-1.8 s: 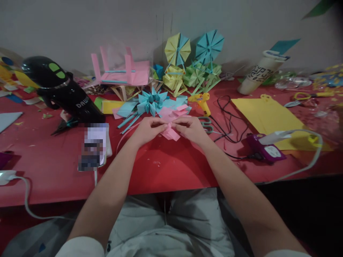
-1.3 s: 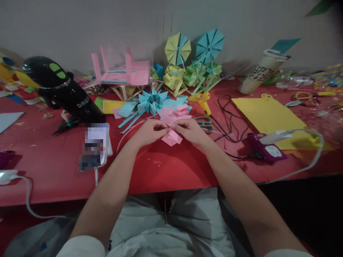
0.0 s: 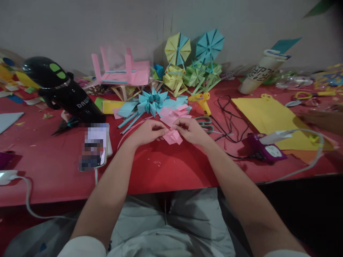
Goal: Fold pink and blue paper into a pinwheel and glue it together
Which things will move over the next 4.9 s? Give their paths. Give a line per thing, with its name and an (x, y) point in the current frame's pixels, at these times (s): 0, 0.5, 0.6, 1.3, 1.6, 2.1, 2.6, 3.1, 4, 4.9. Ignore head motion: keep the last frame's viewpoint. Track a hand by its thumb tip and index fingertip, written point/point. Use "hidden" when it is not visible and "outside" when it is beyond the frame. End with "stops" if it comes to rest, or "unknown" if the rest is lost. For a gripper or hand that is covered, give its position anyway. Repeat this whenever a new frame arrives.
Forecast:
folded pink paper piece: (173, 136) (173, 134) (174, 131) (176, 127) (176, 127) (176, 127) (171, 125) (171, 129) (169, 126) (168, 127)
left hand: (170, 132)/(168, 135) (170, 129)/(169, 131) (171, 129)/(171, 127) (171, 127)/(172, 122) (172, 126)/(170, 123) (173, 126)/(169, 124) (167, 124)/(168, 118) (172, 126)/(170, 127) (169, 121)/(166, 123) (169, 124)/(165, 124)
right hand: (171, 126)/(173, 131) (171, 125)/(174, 130) (172, 122)/(175, 126) (176, 117)/(177, 123) (177, 117)/(178, 122) (176, 117)/(177, 123) (173, 122)/(173, 122) (170, 124)/(172, 125) (170, 124)/(173, 130) (167, 128)/(177, 135)

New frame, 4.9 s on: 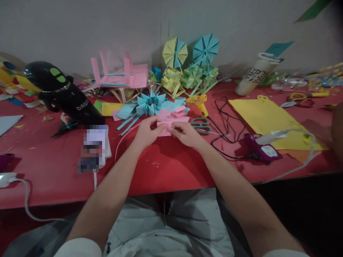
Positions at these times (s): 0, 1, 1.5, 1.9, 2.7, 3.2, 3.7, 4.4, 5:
folded pink paper piece: (166, 128) (168, 133) (167, 136) (169, 132) (172, 128) stops
blue folded paper pinwheel segments: (150, 104) (150, 104) (150, 104) (150, 104) (151, 106) (152, 107) (151, 108) (154, 110) (158, 116)
left hand: (167, 125)/(163, 126) (165, 129)/(165, 131) (166, 132)/(164, 132) (165, 127)/(166, 127) (146, 119)/(149, 114) (145, 126)/(153, 118) (143, 122)/(148, 119) (152, 122)/(156, 118) (159, 129)/(155, 109)
right hand: (165, 130)/(175, 136) (172, 132)/(178, 137) (166, 132)/(169, 134) (169, 127)/(173, 132) (172, 123)/(176, 129) (172, 126)/(171, 122) (172, 128)/(169, 124) (174, 127)/(168, 120) (166, 129)/(164, 119)

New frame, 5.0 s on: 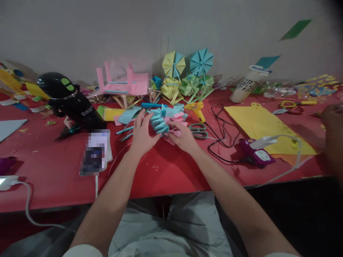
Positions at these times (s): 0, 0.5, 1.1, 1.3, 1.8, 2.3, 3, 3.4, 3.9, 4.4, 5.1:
folded pink paper piece: (171, 135) (174, 133) (174, 132) (175, 128) (176, 130) stops
blue folded paper pinwheel segments: (159, 122) (160, 122) (162, 122) (163, 121) (165, 120) (165, 122) (166, 123) (163, 126) (165, 129) (161, 129) (164, 131)
left hand: (159, 134)/(155, 115) (156, 133)/(157, 121) (157, 130)/(160, 124) (159, 130)/(162, 125) (159, 130)/(164, 126) (161, 130)/(158, 119) (162, 130)/(160, 125) (160, 131)/(162, 123) (168, 135)/(166, 126) (161, 126)/(158, 126) (164, 128)/(164, 121)
right hand: (166, 134)/(164, 124) (163, 137)/(162, 126) (165, 132)/(165, 127) (166, 132)/(169, 121) (166, 133)/(169, 118) (167, 132)/(169, 121) (168, 132)/(170, 123) (167, 133)/(169, 122) (168, 134)/(168, 130) (165, 135)/(167, 125) (169, 129)/(168, 125)

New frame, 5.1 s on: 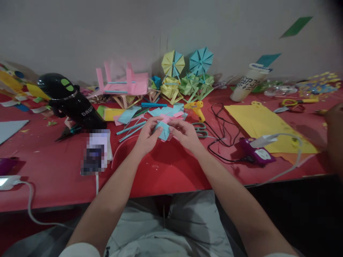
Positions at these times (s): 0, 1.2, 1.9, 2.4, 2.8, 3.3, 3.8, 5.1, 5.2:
blue folded paper pinwheel segments: (163, 131) (157, 127) (157, 128) (155, 129) (155, 128) (154, 128) (151, 127) stops
yellow hot glue gun: (196, 107) (196, 107) (196, 107) (196, 107) (195, 107) (198, 102) (184, 116) (177, 124) (176, 124)
left hand: (163, 128)/(163, 120) (161, 128)/(156, 119) (160, 128)/(156, 127) (159, 127)/(156, 127) (162, 129)/(155, 126) (162, 130)/(154, 124) (159, 129)/(152, 123) stops
right hand: (168, 128)/(167, 125) (178, 123)/(177, 124) (206, 117)/(209, 117) (207, 118)/(208, 115) (199, 116)/(200, 114) (196, 112)/(198, 113) (184, 126)/(183, 122) (177, 134)/(176, 133) (176, 134)/(175, 134)

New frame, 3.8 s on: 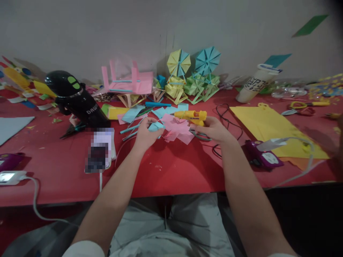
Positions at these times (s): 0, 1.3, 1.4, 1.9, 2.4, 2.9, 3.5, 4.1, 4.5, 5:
yellow hot glue gun: (193, 117) (186, 125) (185, 125) (183, 124) (181, 124) (181, 124) (182, 119) (191, 119) (186, 125) (181, 126)
right hand: (189, 126)/(188, 123) (182, 135)/(181, 133) (181, 134)/(180, 134) (178, 132)/(178, 133) (177, 133)/(180, 136) (177, 132)/(182, 137) (180, 128)/(185, 114) (184, 126)/(192, 115) (180, 132)/(187, 123) (176, 133)/(182, 124)

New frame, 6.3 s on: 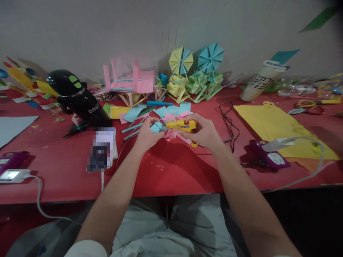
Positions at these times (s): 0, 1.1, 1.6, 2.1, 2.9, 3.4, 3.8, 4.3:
folded pink paper piece: (185, 137) (185, 137) (185, 137) (185, 137) (171, 135) (177, 135) (177, 129) (179, 131)
yellow hot glue gun: (184, 126) (216, 109) (213, 111) stops
right hand: (181, 134)/(185, 125) (208, 114)/(217, 104) (207, 116)/(215, 107) unknown

